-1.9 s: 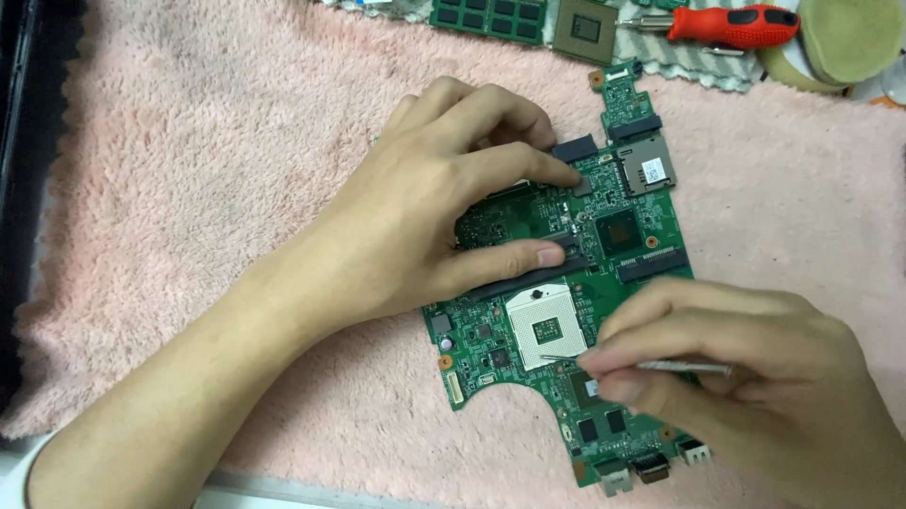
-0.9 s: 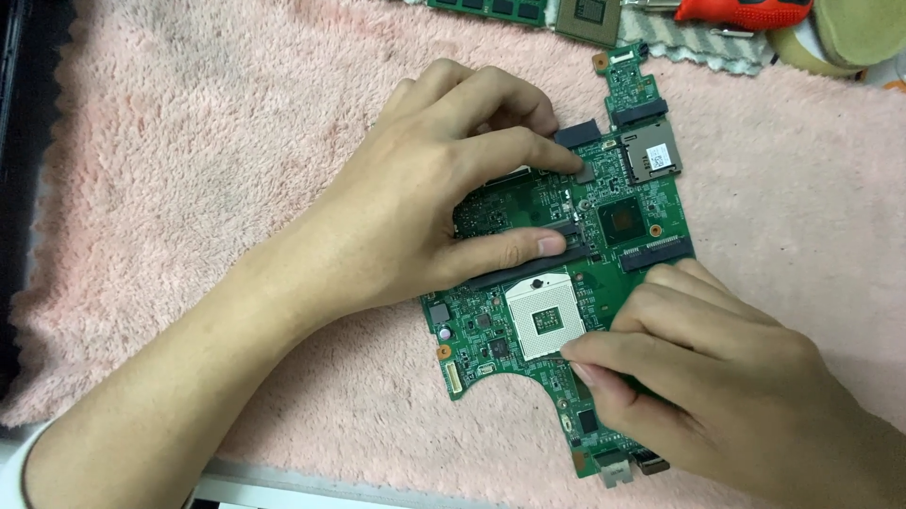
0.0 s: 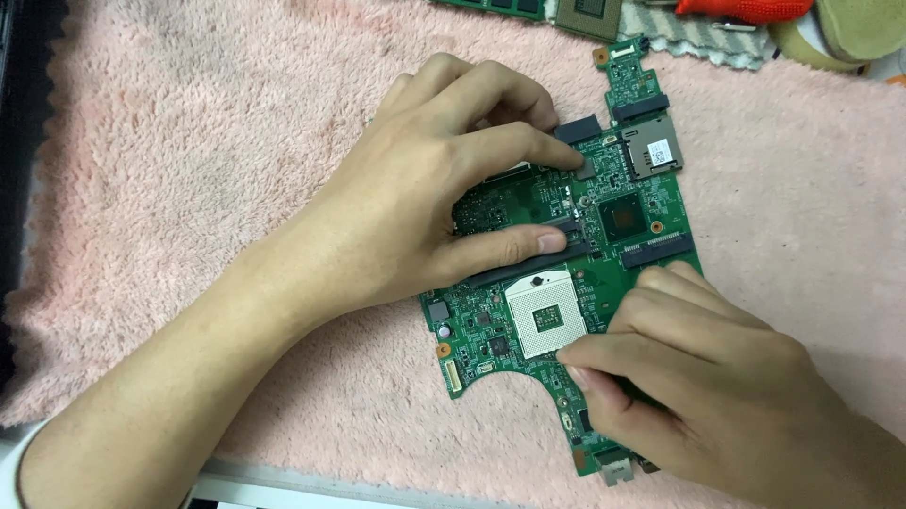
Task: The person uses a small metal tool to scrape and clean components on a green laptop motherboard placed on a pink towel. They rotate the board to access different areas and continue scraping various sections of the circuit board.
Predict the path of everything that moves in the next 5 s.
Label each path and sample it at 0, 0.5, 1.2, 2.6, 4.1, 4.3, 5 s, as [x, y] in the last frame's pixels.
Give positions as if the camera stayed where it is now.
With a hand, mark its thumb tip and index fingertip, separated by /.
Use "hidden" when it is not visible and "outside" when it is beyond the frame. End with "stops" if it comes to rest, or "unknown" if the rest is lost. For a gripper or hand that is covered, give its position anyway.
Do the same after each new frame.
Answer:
small silver metal screwdriver: [636, 376] [635, 377] [633, 376] [642, 373] [631, 312] [612, 324] [607, 316]
right hand: [579, 358]/[577, 375] [577, 362]/[575, 377] [580, 354]/[574, 368] [590, 348]/[582, 363] [597, 343]/[590, 314] [584, 348]/[579, 320] [581, 338]/[577, 321]

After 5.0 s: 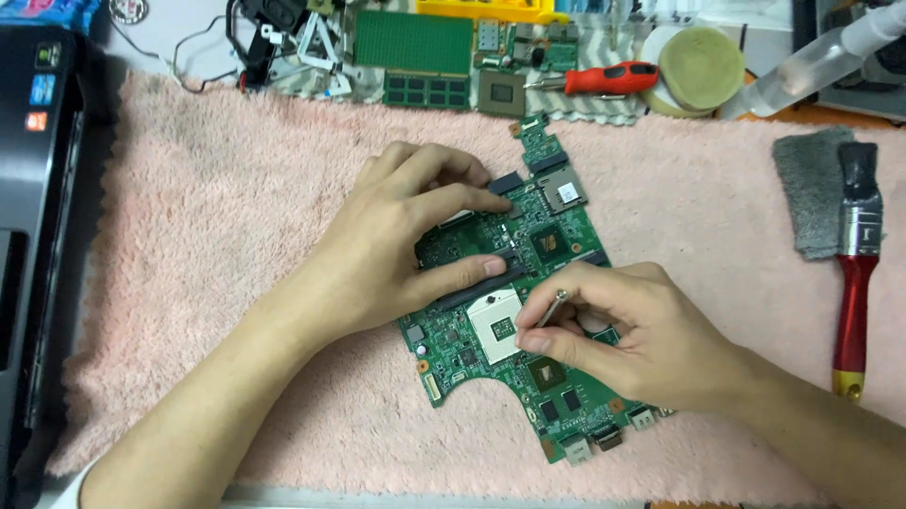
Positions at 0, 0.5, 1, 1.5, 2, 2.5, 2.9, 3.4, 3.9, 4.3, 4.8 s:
green laptop motherboard: [511, 276] [512, 279] [510, 280] [507, 279] [509, 279] [509, 280] [509, 279] [515, 274] [528, 279] [524, 289] [460, 292]
small silver metal screwdriver: [542, 320] [527, 328] [521, 329] [525, 329] [528, 336] [526, 337] [525, 342] [552, 312] [712, 281] [756, 259] [766, 288]
left hand: [503, 270]/[509, 211] [504, 271]/[513, 207] [503, 269]/[511, 210] [503, 273]/[507, 213] [503, 272]/[507, 215] [503, 271]/[508, 215] [503, 269]/[507, 214] [502, 271]/[509, 208] [512, 291]/[520, 208] [505, 320]/[521, 185] [451, 318]/[397, 138]
right hand: [524, 340]/[520, 327] [516, 345]/[500, 320] [518, 347]/[497, 313] [514, 350]/[499, 318] [521, 352]/[500, 330] [518, 349]/[499, 333] [517, 358]/[498, 339] [536, 333]/[523, 314] [684, 298]/[712, 290] [746, 276]/[756, 248] [767, 301]/[764, 270]

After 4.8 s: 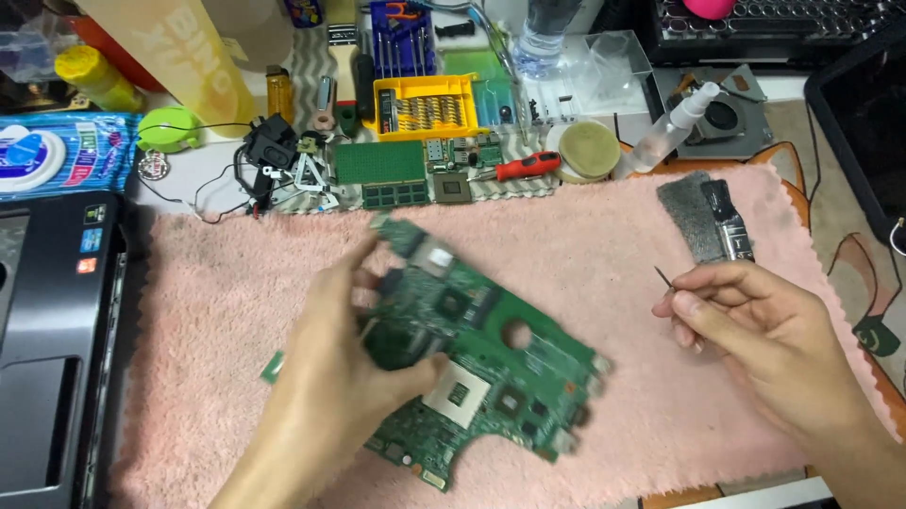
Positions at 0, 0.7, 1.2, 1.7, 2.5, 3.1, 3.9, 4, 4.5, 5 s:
green laptop motherboard: [444, 348] [408, 327] [407, 324] [397, 315] [416, 325] [413, 321] [411, 319] [408, 321] [407, 322] [406, 315]
small silver metal screwdriver: [679, 301] [555, 325] [518, 305] [547, 291] [517, 348] [536, 333] [547, 333] [540, 331] [524, 358] [524, 357]
left hand: [441, 369]/[376, 237] [429, 399]/[414, 348] [462, 450]/[429, 355] [423, 419]/[413, 342] [450, 427]/[428, 369] [440, 413]/[420, 368] [478, 447]/[436, 355] [473, 448]/[433, 360] [480, 457]/[436, 369] [453, 388]/[434, 354]
right hand: [683, 311]/[674, 287] [531, 336]/[514, 329] [492, 309]/[483, 300] [526, 306]/[513, 311] [497, 355]/[498, 343] [515, 341]/[522, 333] [522, 358]/[525, 341] [516, 353]/[518, 338] [503, 369]/[515, 365] [499, 365]/[519, 366]

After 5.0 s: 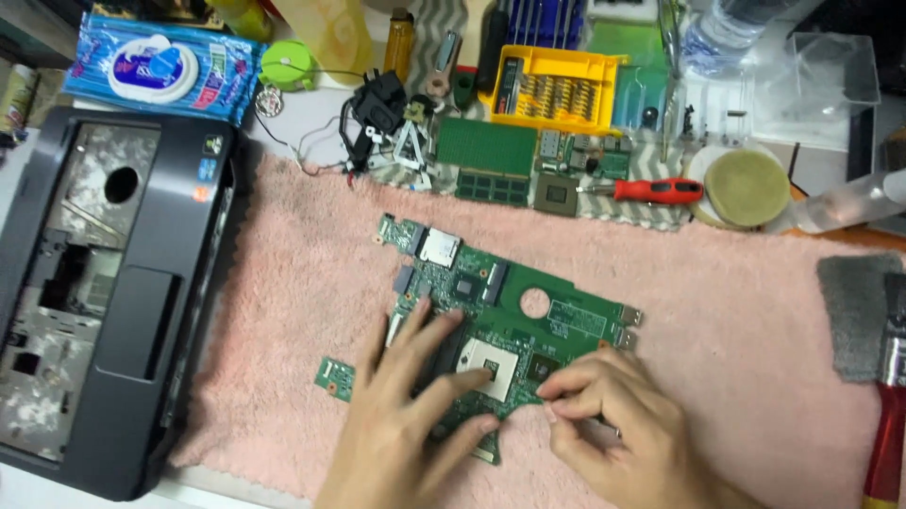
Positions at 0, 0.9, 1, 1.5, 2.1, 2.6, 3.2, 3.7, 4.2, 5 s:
green laptop motherboard: [470, 328] [464, 321] [463, 327] [468, 329] [468, 336] [469, 331] [471, 336] [471, 331] [467, 350] [469, 345]
small silver metal screwdriver: [580, 411] [575, 408] [574, 411] [579, 413] [580, 416] [582, 417] [582, 419] [644, 379] [627, 397] [595, 416]
left hand: [498, 419]/[487, 379] [498, 362]/[475, 354] [513, 367]/[493, 347] [496, 393]/[502, 321] [491, 402]/[492, 353] [492, 396]/[485, 353] [493, 397]/[487, 351] [457, 350]/[416, 315] [449, 348]/[414, 314] [498, 401]/[487, 308]
right hand: [551, 408]/[572, 420] [554, 401]/[567, 419] [553, 401]/[573, 419] [549, 401]/[567, 415] [548, 401]/[564, 415] [551, 405]/[566, 418] [545, 406]/[566, 420] [610, 369]/[628, 379] [588, 384]/[607, 396] [561, 409]/[565, 412]

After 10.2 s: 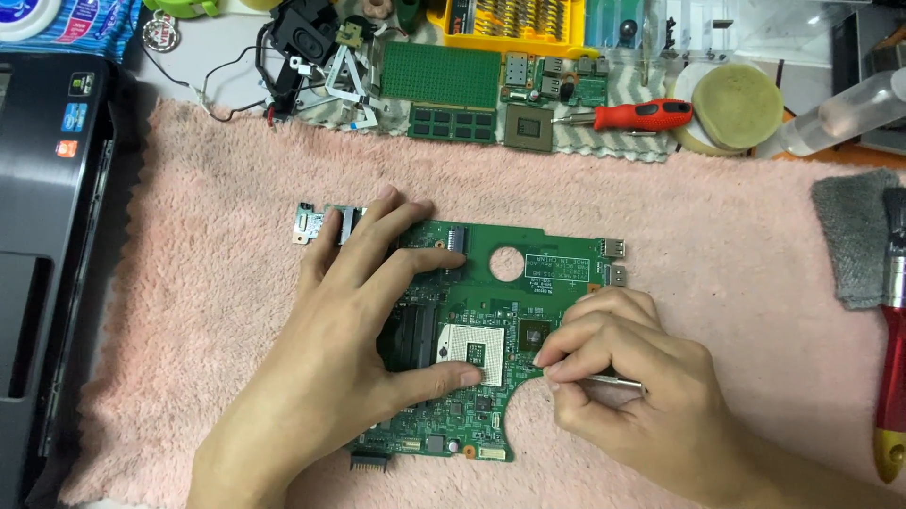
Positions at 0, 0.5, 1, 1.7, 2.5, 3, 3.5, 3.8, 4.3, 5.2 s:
small silver metal screwdriver: [592, 378] [592, 377] [592, 379] [594, 380] [587, 380] [591, 378] [597, 376] [594, 376] [593, 378] [628, 344]
right hand: [554, 369]/[568, 382] [552, 369]/[567, 380] [554, 375]/[566, 385] [556, 373]/[568, 386] [553, 374]/[564, 387] [551, 379]/[567, 387] [562, 372]/[573, 384] [558, 372]/[569, 384] [552, 371]/[574, 390] [589, 343]/[622, 328]

